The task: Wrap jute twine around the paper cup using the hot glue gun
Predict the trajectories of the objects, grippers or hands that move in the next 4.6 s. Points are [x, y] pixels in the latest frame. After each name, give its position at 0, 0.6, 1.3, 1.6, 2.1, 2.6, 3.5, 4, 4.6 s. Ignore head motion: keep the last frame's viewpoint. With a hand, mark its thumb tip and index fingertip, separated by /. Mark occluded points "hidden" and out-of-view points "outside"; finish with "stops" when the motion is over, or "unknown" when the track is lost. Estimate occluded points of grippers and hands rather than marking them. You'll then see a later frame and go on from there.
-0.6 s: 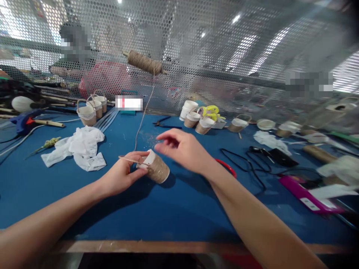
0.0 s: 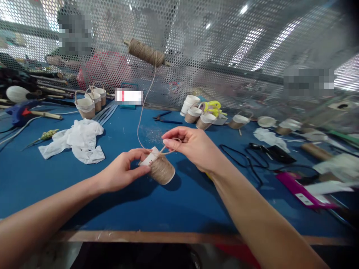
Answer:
twine-wrapped paper cup: [159, 167] [164, 174] [163, 177] [163, 178] [164, 176] [161, 183] [154, 186] [157, 182] [155, 171]
jute twine strand: [141, 144] [144, 147] [147, 148] [152, 148] [149, 145] [149, 147] [147, 153] [145, 151] [140, 145]
left hand: [150, 167]/[146, 170] [154, 172]/[152, 176] [152, 174]/[150, 177] [152, 173]/[150, 177] [150, 171]/[153, 175] [148, 176]/[148, 180] [157, 184]/[157, 179] [156, 177]/[154, 180] [153, 165]/[146, 171]
right hand: [162, 141]/[162, 139] [167, 147]/[169, 146] [163, 154]/[164, 153] [164, 153]/[164, 152] [166, 150]/[159, 151] [165, 161]/[163, 159] [158, 171]/[160, 172] [161, 165]/[156, 164] [191, 126]/[190, 128]

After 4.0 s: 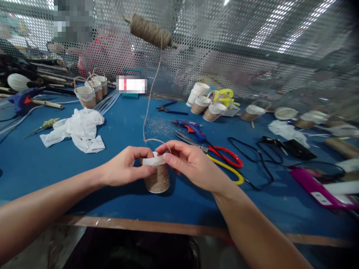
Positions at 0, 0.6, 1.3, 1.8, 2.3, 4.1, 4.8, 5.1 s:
twine-wrapped paper cup: [156, 173] [155, 162] [154, 155] stops
blue hot glue gun: [192, 129] [192, 129] [203, 124] [202, 150] [200, 156] [204, 153] [204, 149] [205, 150]
jute twine strand: [145, 140] [140, 134] stops
left hand: [156, 168]/[154, 171] [153, 156]/[146, 162] [150, 151]/[143, 157] [150, 151]/[144, 158] [151, 152]/[146, 159] [149, 155]/[154, 148] [148, 156]/[155, 151] [148, 156]/[154, 153]
right hand: [162, 156]/[157, 154] [198, 115]/[197, 118] [191, 136]/[193, 140] [185, 162]/[202, 179] [193, 169]/[177, 172] [192, 159]/[188, 170] [189, 159]/[209, 181] [189, 159]/[202, 174]

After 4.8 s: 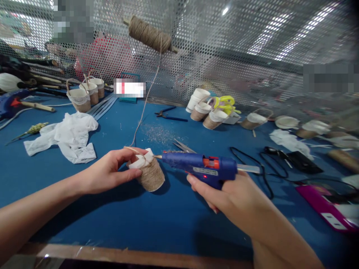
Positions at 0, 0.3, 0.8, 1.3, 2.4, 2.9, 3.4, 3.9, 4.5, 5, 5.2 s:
blue hot glue gun: [205, 166] [205, 166] [205, 165] [205, 169] [206, 171] [203, 176] [207, 172] [205, 166] [198, 178] [203, 164] [202, 163]
right hand: [187, 175]/[209, 203] [188, 175]/[201, 194] [186, 174]/[201, 194] [188, 179]/[204, 197] [188, 183]/[218, 213] [185, 186]/[192, 201] [187, 183]/[207, 204] [187, 176]/[200, 190] [182, 188]/[186, 203] [186, 175]/[201, 190] [186, 173]/[206, 195]

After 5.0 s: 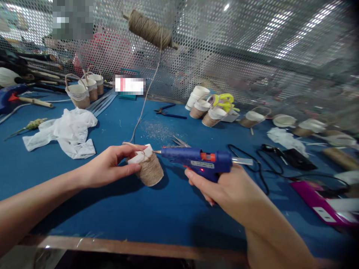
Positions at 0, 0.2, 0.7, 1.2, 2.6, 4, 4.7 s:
twine-wrapped paper cup: [149, 167] [149, 167] [148, 166] [148, 166] [147, 178] [155, 175] [157, 170]
blue hot glue gun: [201, 159] [201, 158] [198, 125] hidden [188, 134] stops
jute twine strand: [131, 141] [131, 141] [130, 141] [131, 141] [146, 142] [144, 135] [147, 137]
left hand: [142, 165]/[150, 158] [141, 165]/[151, 156] [142, 166]/[148, 157] [141, 166]/[148, 158] [142, 171]/[142, 175] [121, 123]/[113, 145] [134, 144]/[136, 142]
right hand: [185, 170]/[199, 185] [184, 168]/[204, 189] [192, 128]/[192, 135] [158, 130]/[164, 133] [167, 155]/[168, 160] [168, 155]/[173, 159] [171, 152]/[175, 154]

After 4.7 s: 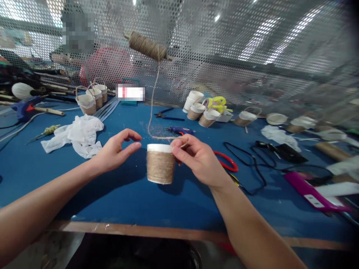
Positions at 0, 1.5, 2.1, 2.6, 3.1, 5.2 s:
twine-wrapped paper cup: [160, 164] [152, 177] [153, 169] [150, 165] [151, 162] [154, 154]
blue hot glue gun: [183, 132] [183, 132] [187, 134] [189, 123] [196, 147] [201, 159]
jute twine strand: [150, 136] [141, 146] [139, 139] [134, 138] [132, 137] [131, 140]
left hand: [140, 143]/[141, 142] [154, 168]/[153, 169] [152, 164]/[146, 168] [148, 160]/[143, 163] [148, 157]/[140, 158] [147, 156]/[146, 159]
right hand: [171, 147]/[175, 149] [157, 164]/[164, 167] [188, 132]/[190, 131] [186, 135]/[186, 129] [185, 161]/[184, 164] [195, 165]/[184, 170]

